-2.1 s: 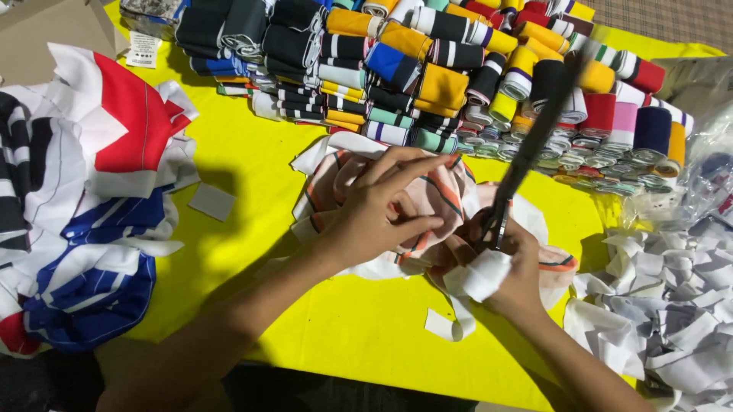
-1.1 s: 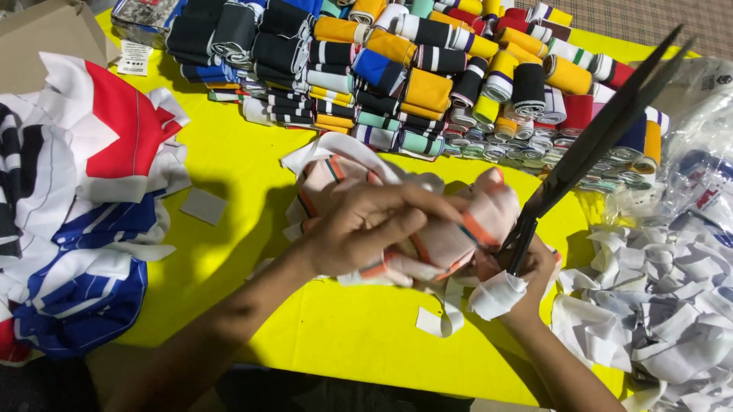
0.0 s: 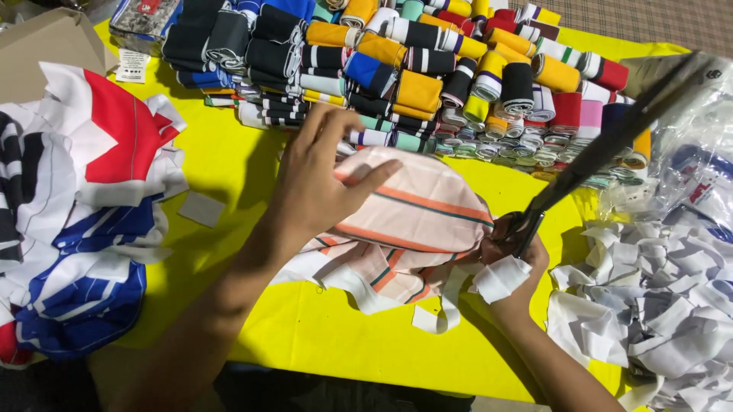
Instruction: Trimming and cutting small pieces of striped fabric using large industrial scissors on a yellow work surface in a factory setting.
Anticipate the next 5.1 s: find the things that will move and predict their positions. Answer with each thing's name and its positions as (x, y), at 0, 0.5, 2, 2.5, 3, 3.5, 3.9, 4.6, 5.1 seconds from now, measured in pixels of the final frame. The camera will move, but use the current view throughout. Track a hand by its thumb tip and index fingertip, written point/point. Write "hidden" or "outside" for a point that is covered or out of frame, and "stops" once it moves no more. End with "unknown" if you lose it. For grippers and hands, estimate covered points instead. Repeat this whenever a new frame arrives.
large black scissors with cloth-wrapped handle: (547, 198) (511, 195) (498, 204) (502, 196) (475, 199) (466, 209) (494, 213) (485, 182) (450, 215)
peach fabric with orange and dark stripes: (407, 220) (402, 210) (392, 212) (389, 206) (392, 200) (395, 209) (411, 217) (410, 210) (410, 201)
left hand: (393, 161)/(361, 139) (368, 167)/(369, 123) (426, 238)/(431, 190) (417, 232)/(429, 207) (416, 243)/(410, 235) (427, 212)/(418, 241) (443, 162)/(461, 172) (406, 189)/(422, 182) (399, 137)/(401, 146)
right hand: (484, 234)/(494, 226) (464, 239)/(471, 237) (435, 247)/(450, 242) (444, 252)/(456, 241) (439, 255)/(446, 248) (434, 263)/(447, 248) (441, 253)/(453, 242) (442, 239)/(449, 239) (504, 283)/(447, 265)

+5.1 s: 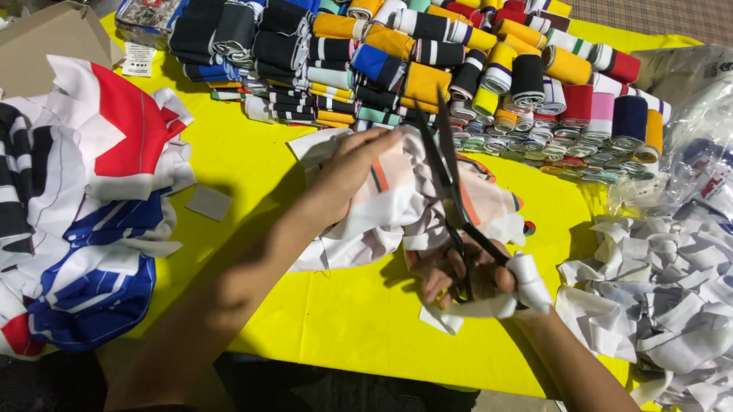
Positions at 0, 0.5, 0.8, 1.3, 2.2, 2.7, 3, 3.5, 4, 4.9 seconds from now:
large black scissors with cloth-wrapped handle: (454, 212) (456, 220) (451, 219) (442, 221) (447, 224) (441, 220) stops
left hand: (402, 133)/(404, 142) (382, 100)/(400, 103) (424, 176)/(425, 176) (377, 155)/(385, 164) (398, 160)/(398, 124) (412, 183)/(403, 149) (416, 176)/(412, 160) (421, 177)/(413, 162) (423, 181)/(411, 161) (405, 151)/(386, 164)
right hand: (508, 279)/(450, 262) (516, 277)/(447, 274) (513, 274)/(441, 276) (490, 269)/(414, 260) (463, 253)/(408, 267) (474, 289)/(442, 278) (460, 291)/(443, 286) (469, 295)/(446, 283) (472, 294)/(443, 278) (472, 301)/(448, 292)

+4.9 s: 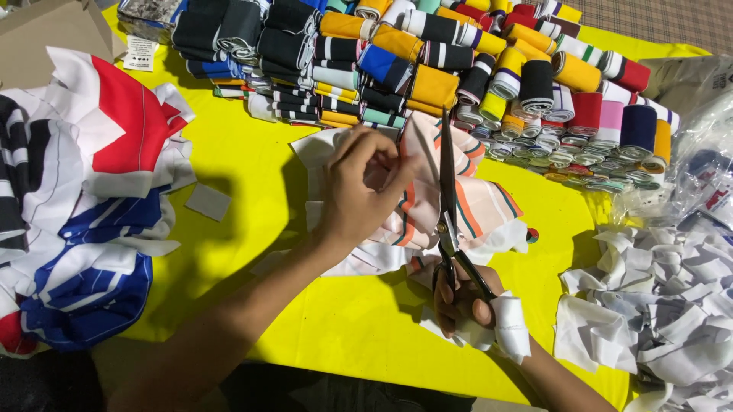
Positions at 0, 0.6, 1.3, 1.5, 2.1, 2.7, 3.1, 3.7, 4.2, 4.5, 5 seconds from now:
left hand: (415, 154)/(394, 167) (400, 153)/(403, 174) (429, 183)/(418, 194) (431, 184)/(428, 189) (431, 183)/(432, 183) (396, 145)/(412, 143) (421, 152)/(435, 148) (426, 168)/(421, 126) (428, 172)/(418, 126) (424, 166)/(414, 117) (434, 180)/(419, 121)
right hand: (477, 308)/(452, 297) (485, 316)/(432, 287) (479, 314)/(439, 297) (472, 311)/(440, 295) (467, 307)/(443, 308) (466, 317)/(435, 305) (456, 300)/(428, 273) (463, 299)/(424, 264) (460, 297)/(436, 291) (469, 303)/(428, 271) (464, 304)/(427, 276)

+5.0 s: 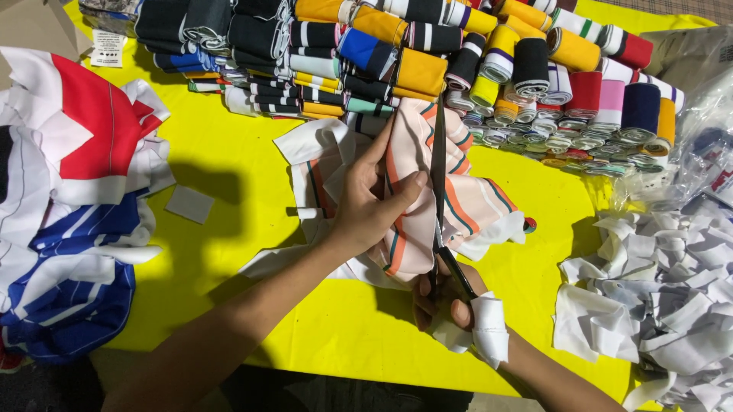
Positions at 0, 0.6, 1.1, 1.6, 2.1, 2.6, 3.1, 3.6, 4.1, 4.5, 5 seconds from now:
left hand: (423, 179)/(406, 115) (425, 180)/(405, 113) (425, 182)/(406, 111) (428, 189)/(408, 113) (398, 143)/(397, 160) (382, 137)/(386, 174) (388, 143)/(392, 175) (392, 140)/(396, 169) (395, 142)/(399, 171) (396, 143)/(398, 172) (386, 129)/(393, 156)
right hand: (457, 309)/(420, 277) (447, 296)/(423, 285) (445, 300)/(432, 304) (452, 301)/(432, 296) (450, 307)/(432, 303) (451, 319)/(426, 309) (439, 308)/(431, 312) (430, 305)/(431, 314) (441, 306)/(433, 309) (428, 304)/(433, 313) (431, 309)/(430, 313)

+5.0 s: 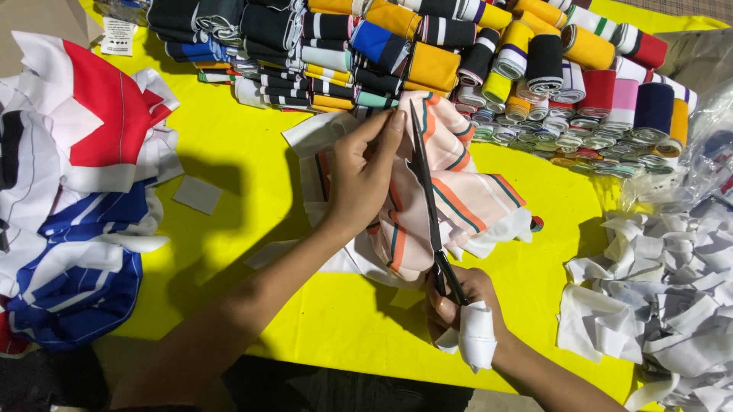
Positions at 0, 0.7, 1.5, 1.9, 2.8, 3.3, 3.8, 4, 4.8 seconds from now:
large black scissors with cloth-wrapped handle: (435, 231) (440, 233) (444, 231) (444, 231) (438, 230) (443, 250) (542, 210) (525, 193) (553, 190)
peach fabric with orange and dark stripes: (419, 197) (422, 198) (424, 199) (422, 199) (421, 195) (408, 188) (414, 212) stops
left hand: (398, 121)/(404, 149) (414, 146)/(417, 168) (418, 155)/(404, 185) (419, 154)/(404, 185) (401, 120)/(409, 103) (343, 78)/(343, 119) (428, 174)/(412, 155) (418, 196)/(403, 169) (375, 182)/(387, 159)
right hand: (438, 304)/(436, 308) (441, 306)/(435, 304) (442, 296)/(437, 306) (434, 293)/(438, 304) (447, 304)/(439, 306) (502, 334)/(462, 318) (470, 254)/(491, 259) (449, 251)/(469, 248) (473, 228)/(491, 231)

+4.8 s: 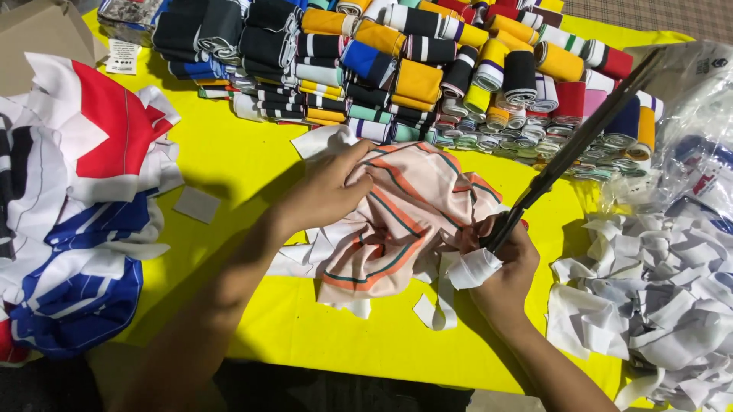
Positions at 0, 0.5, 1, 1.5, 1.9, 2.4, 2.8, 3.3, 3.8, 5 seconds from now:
large black scissors with cloth-wrapped handle: (533, 192) (524, 183) (525, 177) (520, 174) (504, 183) (452, 227) (452, 233) stops
peach fabric with orange and dark stripes: (401, 217) (401, 220) (400, 222) (399, 226) (392, 212) (384, 205) (380, 203) (386, 204) (386, 205) (381, 209)
left hand: (366, 188)/(377, 166) (388, 202)/(398, 160) (416, 228)/(429, 174) (424, 240)/(437, 220) (393, 190)/(400, 162) (365, 169)/(372, 136) (356, 148)/(364, 125) (378, 182)/(383, 121) (391, 196)/(392, 124) (387, 204)/(396, 125)
right hand: (460, 231)/(477, 233) (463, 227)/(478, 228) (458, 224)/(475, 228) (459, 226)/(474, 224) (470, 256)/(485, 251) (488, 281)/(476, 286) (491, 271)/(496, 289) (493, 289)/(475, 291) (488, 288)/(480, 286) (484, 285)/(484, 290)

